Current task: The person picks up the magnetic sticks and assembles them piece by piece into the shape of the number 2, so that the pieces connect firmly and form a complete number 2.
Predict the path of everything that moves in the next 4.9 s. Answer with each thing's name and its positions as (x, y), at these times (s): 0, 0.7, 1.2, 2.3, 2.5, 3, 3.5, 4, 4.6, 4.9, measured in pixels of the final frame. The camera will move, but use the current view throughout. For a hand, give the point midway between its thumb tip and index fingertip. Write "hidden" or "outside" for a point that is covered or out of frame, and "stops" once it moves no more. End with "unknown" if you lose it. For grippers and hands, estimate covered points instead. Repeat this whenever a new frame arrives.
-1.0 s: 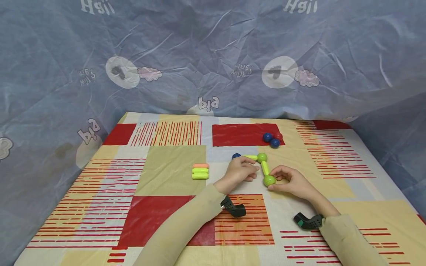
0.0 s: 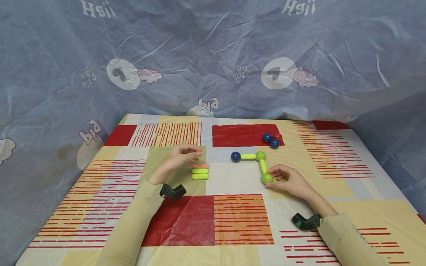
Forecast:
orange magnetic stick: (201, 166) (201, 166) (201, 166) (201, 164) (201, 164) (204, 159) (217, 161) (234, 164) (247, 171) (248, 172)
left hand: (205, 153) (199, 162) (201, 164) (201, 163) (200, 162) (204, 159) (217, 160) (235, 163) (248, 170) (248, 171)

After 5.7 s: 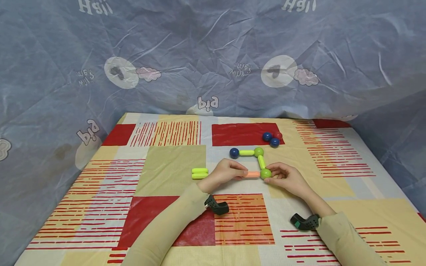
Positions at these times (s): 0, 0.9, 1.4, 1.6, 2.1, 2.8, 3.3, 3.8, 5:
left hand: (252, 173) (253, 174) (253, 174) (251, 167) (256, 148) (266, 136) (273, 136) stops

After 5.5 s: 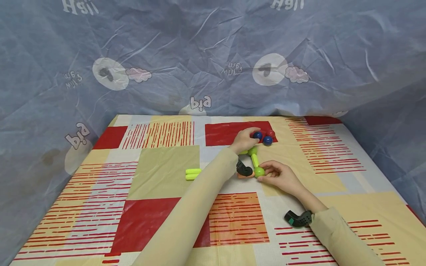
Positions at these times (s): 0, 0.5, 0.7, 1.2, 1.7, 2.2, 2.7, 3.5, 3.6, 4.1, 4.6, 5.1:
blue magnetic ball: (258, 136) (257, 138) (257, 138) (256, 138) (254, 139) (252, 134) (245, 138) (229, 162) (229, 165) (229, 171) (229, 174) (230, 175)
left hand: (264, 134) (263, 137) (264, 137) (264, 137) (262, 137) (260, 132) (253, 137) (236, 163) (236, 166) (236, 172) (236, 174) (237, 177)

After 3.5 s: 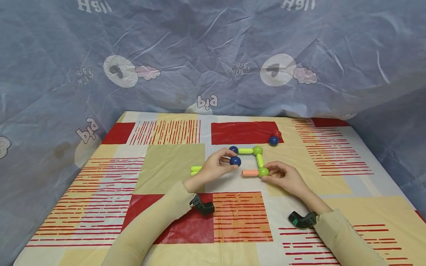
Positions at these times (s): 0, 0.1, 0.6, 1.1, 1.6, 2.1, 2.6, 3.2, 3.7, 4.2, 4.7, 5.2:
blue magnetic ball: (235, 161) (235, 164) (235, 170) stops
left hand: (242, 161) (241, 165) (242, 171) (241, 173) (242, 176) (242, 175) (241, 173) (240, 172) (240, 172) (240, 172) (236, 168) (217, 156)
right hand: (269, 173) (269, 173) (269, 173) (269, 173) (267, 173) (268, 172) (267, 171) (266, 170) (264, 169) (257, 169) stops

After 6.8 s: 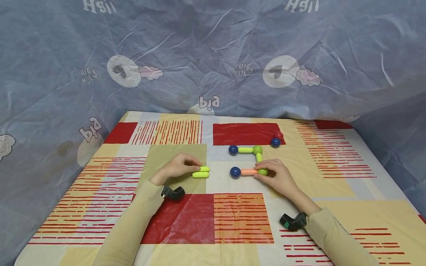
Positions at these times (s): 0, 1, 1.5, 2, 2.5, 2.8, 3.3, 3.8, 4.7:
neon yellow magnetic stick: (202, 169) (204, 164) (210, 162) (221, 170) (226, 179) (228, 182) (233, 183) (234, 184) (236, 184)
left hand: (206, 168) (208, 162) (213, 160) (225, 167) (231, 176) (232, 178) (235, 180) (237, 180) (240, 177)

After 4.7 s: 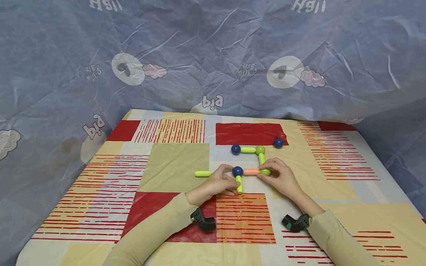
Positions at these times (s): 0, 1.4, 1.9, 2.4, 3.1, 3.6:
right hand: (263, 172) (263, 172) (266, 168) (281, 149) (284, 142) (284, 142)

